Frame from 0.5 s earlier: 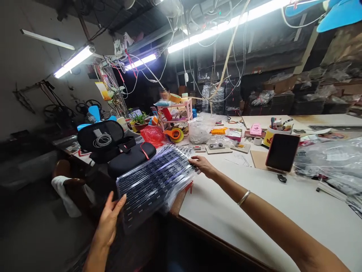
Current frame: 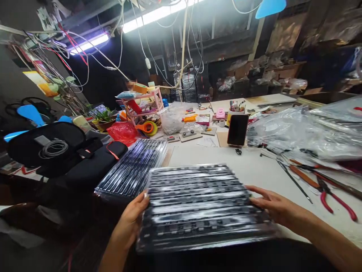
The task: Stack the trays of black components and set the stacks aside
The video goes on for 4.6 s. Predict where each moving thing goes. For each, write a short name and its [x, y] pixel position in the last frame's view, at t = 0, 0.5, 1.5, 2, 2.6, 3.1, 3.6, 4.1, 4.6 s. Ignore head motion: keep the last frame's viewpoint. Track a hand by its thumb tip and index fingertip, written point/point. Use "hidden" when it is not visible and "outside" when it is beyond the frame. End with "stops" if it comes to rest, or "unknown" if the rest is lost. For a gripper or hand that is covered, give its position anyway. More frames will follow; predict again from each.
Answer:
clear tray of black components: [201, 208] [225, 195] [225, 191] stops
clear ribbed plastic lid: [201, 202] [223, 191] [127, 169] stops
red-handled pliers: [329, 196] [329, 196] [329, 196] [329, 196] [331, 199] outside [219, 234] [220, 231] [221, 229]
small black component: hidden hidden hidden hidden hidden [195, 179] [195, 197] [197, 197] [199, 197]
left hand: [151, 194]/[156, 188] [180, 187]/[180, 182] [108, 192]/[100, 186] [180, 195]/[184, 188] [195, 180]/[195, 184] [193, 183]/[194, 183] [192, 202]/[195, 199] [195, 202]/[195, 199] [196, 203]/[197, 199]

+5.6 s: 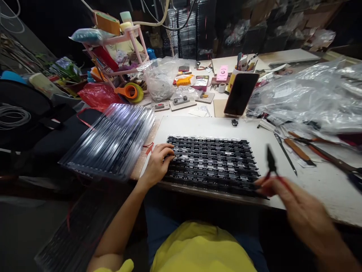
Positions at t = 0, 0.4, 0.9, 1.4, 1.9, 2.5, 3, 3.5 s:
red-handled pliers: [274, 171] [314, 177] [313, 175] [311, 174] [317, 177] stops
small black component: [171, 156] [178, 153] hidden hidden hidden hidden hidden hidden
left hand: [173, 155]/[175, 157] [179, 153]/[181, 156] [162, 153]/[169, 147] [182, 168]/[184, 154] [157, 168]/[157, 157] [160, 178]/[158, 164] [161, 174]/[159, 162] [162, 175]/[159, 163]
right hand: [269, 180]/[261, 186] [310, 175]/[315, 178] unknown

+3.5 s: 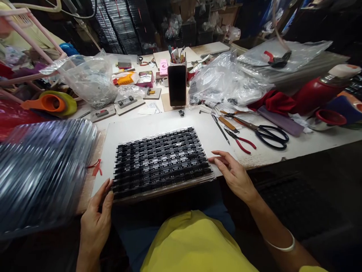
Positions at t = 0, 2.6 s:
clear tray of black components: [161, 162] [167, 170]
right hand: [215, 160]/[211, 153] [212, 154]/[201, 157]

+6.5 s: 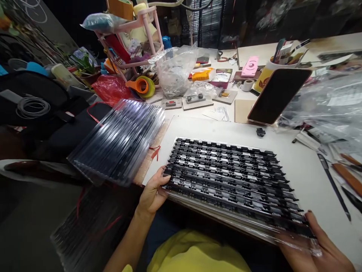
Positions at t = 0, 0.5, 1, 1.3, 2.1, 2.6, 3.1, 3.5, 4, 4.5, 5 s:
clear tray of black components: [227, 183] [222, 179] [218, 172] [220, 170] [224, 170] [226, 170] [226, 169] [227, 169] [225, 166] [227, 162] [221, 162]
left hand: [171, 175]/[174, 162] [170, 175]/[171, 159] [163, 171]/[162, 156] [170, 177]/[167, 159] [165, 173]/[168, 160] [165, 174]/[172, 171] [164, 172]/[172, 171] [163, 171]/[176, 174] [161, 170]/[170, 172] [156, 165]/[167, 170] [154, 166]/[165, 159]

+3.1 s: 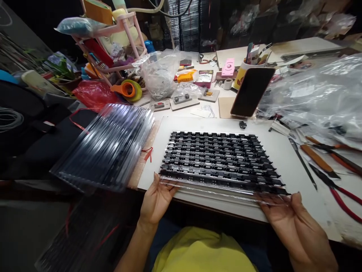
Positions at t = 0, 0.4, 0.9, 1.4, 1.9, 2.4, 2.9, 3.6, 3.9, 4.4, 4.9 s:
clear tray of black components: [216, 162] [217, 161] [215, 159] [216, 155] [210, 155] [216, 156] [206, 169] [198, 173] [201, 170] [213, 172] [215, 171]
left hand: [158, 172]/[165, 169] [157, 171]/[170, 172] [155, 170]/[164, 170] [150, 166]/[160, 168] [148, 166]/[158, 158] [148, 165]/[160, 168] [147, 168]/[155, 158] [170, 165]/[164, 150] [197, 140]/[193, 130] [151, 162]/[153, 149] [156, 172]/[157, 160]
right hand: [289, 188]/[278, 178] [282, 187]/[275, 177] [290, 185]/[270, 190] [323, 187]/[290, 194] [348, 194]/[307, 200] [324, 192]/[287, 198] [241, 231]/[231, 240] [249, 204]/[235, 195] [192, 256]/[180, 220] [315, 204]/[296, 193] unknown

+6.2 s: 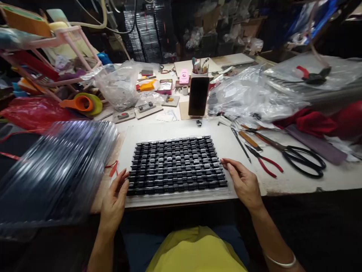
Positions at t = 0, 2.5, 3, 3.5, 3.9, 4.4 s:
clear ribbed plastic lid: [57, 170] [62, 168] [173, 151] [188, 161] [159, 141] [69, 163]
left hand: [128, 180]/[126, 168] outside [82, 186]/[75, 168] [121, 164]/[125, 157] [62, 175]/[56, 160] [71, 202]/[73, 193]

